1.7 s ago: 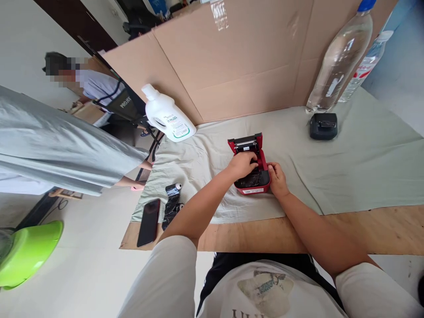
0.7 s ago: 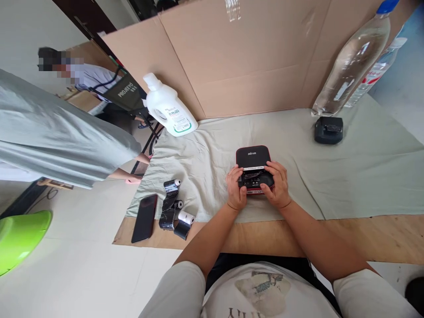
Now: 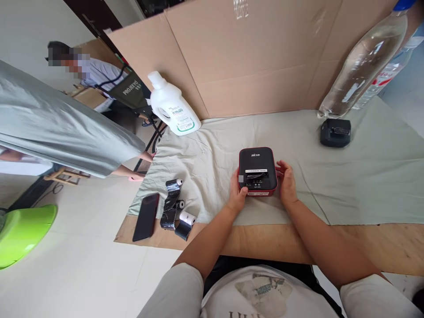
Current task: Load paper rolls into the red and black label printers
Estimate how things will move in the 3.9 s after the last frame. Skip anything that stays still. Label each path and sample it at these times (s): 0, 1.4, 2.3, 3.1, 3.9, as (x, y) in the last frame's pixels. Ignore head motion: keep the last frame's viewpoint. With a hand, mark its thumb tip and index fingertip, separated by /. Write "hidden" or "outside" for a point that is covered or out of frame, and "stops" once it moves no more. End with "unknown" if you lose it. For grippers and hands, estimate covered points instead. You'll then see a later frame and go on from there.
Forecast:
red label printer with black lid: (257, 171) hidden (195, 133) stops
small black label printer: (335, 133) (335, 133) (333, 128) (260, 178) (259, 178)
right hand: (287, 171)/(277, 162) (253, 188)/(250, 183) (319, 135)/(342, 123) (252, 192)/(263, 173) (264, 177)/(270, 162)

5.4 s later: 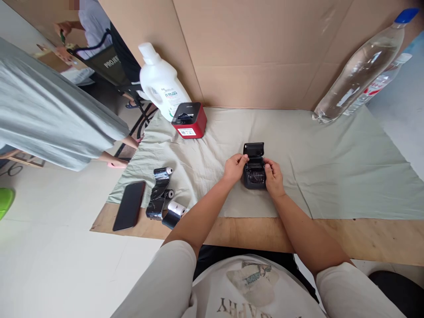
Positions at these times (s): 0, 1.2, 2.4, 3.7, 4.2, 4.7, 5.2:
small black label printer: (254, 171) (255, 173) (256, 172) (257, 171) (258, 171) (255, 171) (257, 161)
white paper roll with black tail: (176, 209) (176, 209) (242, 174) (256, 165) hidden hidden hidden
thin black paper roll: (255, 165) (254, 161) (177, 185) stops
left hand: (246, 156)/(248, 161) (250, 166)/(252, 158) (244, 179)/(251, 170) unknown
right hand: (267, 164)/(263, 160) (268, 164)/(264, 163) (266, 164)/(263, 163) (269, 165)/(266, 164) (262, 167)/(265, 159) (259, 168)/(266, 159) (255, 174)/(262, 153)

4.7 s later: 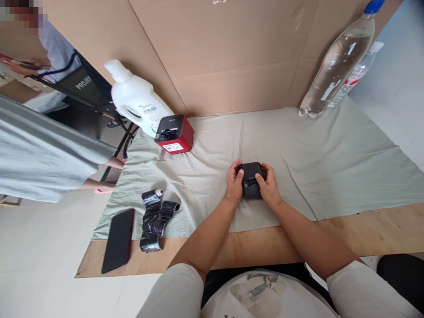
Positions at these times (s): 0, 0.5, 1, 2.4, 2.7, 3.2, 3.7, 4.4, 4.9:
red label printer with black lid: (174, 134) (174, 134) (174, 134) (238, 161) (250, 170) (248, 175) stops
small black label printer: (251, 180) (251, 169) (309, 123) (311, 129) stops
left hand: (241, 169)/(240, 161) (230, 168)/(235, 163) (256, 182)/(259, 175) (243, 172)/(223, 150) (264, 193)/(237, 170) (249, 205)/(229, 184) (242, 198)/(230, 170) (232, 186)/(220, 160) (231, 185)/(229, 166)
right hand: (255, 174)/(260, 164) (251, 182)/(255, 158) (299, 129)/(316, 118) (259, 161)/(257, 152) (266, 158)/(260, 154) (264, 166)/(261, 159) (266, 181)/(260, 168) (249, 198)/(256, 191) (248, 206)/(265, 174)

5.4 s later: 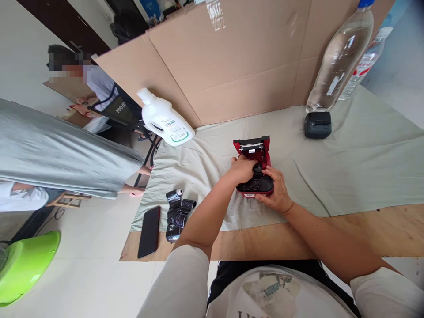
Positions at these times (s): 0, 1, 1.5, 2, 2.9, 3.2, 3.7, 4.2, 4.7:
black paper roll with white core: (174, 194) (174, 194) (173, 192) (255, 167) (260, 166) (258, 167) (258, 168) (256, 170) (255, 170)
glossy black paper roll: (256, 168) (200, 189) stops
left hand: (254, 173)/(257, 167) (199, 190)/(200, 181) (176, 197)/(177, 187) (254, 177)/(252, 166) (259, 171)/(269, 159) (255, 171)/(262, 163) (258, 172)/(261, 164) (252, 169)/(260, 165) (245, 167)/(255, 169)
right hand: (254, 195)/(264, 172) (254, 193)/(262, 173) (254, 193)/(263, 173) (255, 193)/(263, 172) (257, 189)/(270, 167) (255, 192)/(263, 175) (261, 190)/(258, 187) stops

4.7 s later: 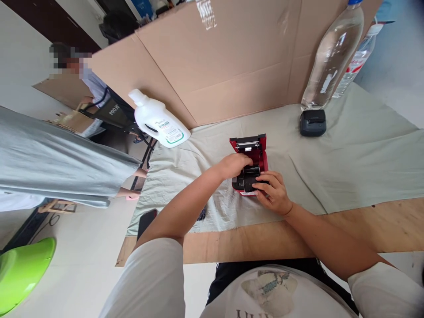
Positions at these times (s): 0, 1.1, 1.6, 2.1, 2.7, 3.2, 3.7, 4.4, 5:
red label printer with black lid: (250, 170) (250, 170) (251, 170) (251, 170) (252, 171) (211, 147) (197, 146) (180, 146) (180, 146)
small black label printer: (313, 123) (313, 123) (313, 123) (313, 123) (313, 123) (313, 123) (313, 123) (313, 123) (272, 146)
left hand: (241, 168)/(251, 170) (240, 167)/(249, 166) (240, 151)/(240, 139) (240, 185)/(241, 173) (235, 175)/(239, 166) (194, 150)/(198, 148) unknown
right hand: (257, 190)/(252, 188) (258, 185)/(253, 183) (254, 190)/(253, 186) (248, 193)/(257, 167) (274, 173)/(268, 162) (254, 187)/(251, 171) (251, 191)/(246, 179) (280, 151)/(283, 143) (272, 156)/(277, 136)

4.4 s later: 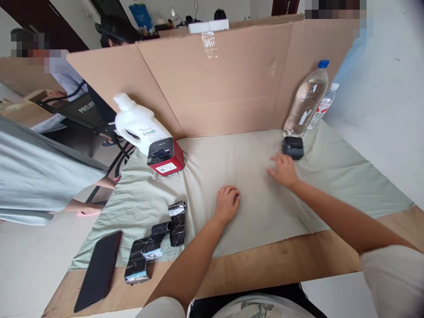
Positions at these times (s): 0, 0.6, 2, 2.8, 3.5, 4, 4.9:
small black label printer: (293, 148) (259, 166) (242, 198) stops
white paper roll with black tail: hidden hidden hidden hidden (240, 191) (245, 190) (231, 193)
left hand: (236, 197)/(239, 196) (241, 202)/(245, 196) (232, 199)/(234, 180) (233, 201)/(234, 182) (232, 191)/(234, 189) (246, 191)/(244, 192) (232, 196)/(232, 191)
right hand: (266, 171)/(269, 163) (259, 175)/(264, 156) (249, 198)/(250, 183) (250, 195)/(251, 184) (252, 189)/(247, 180) (253, 189)/(248, 183) (253, 189)/(248, 184)

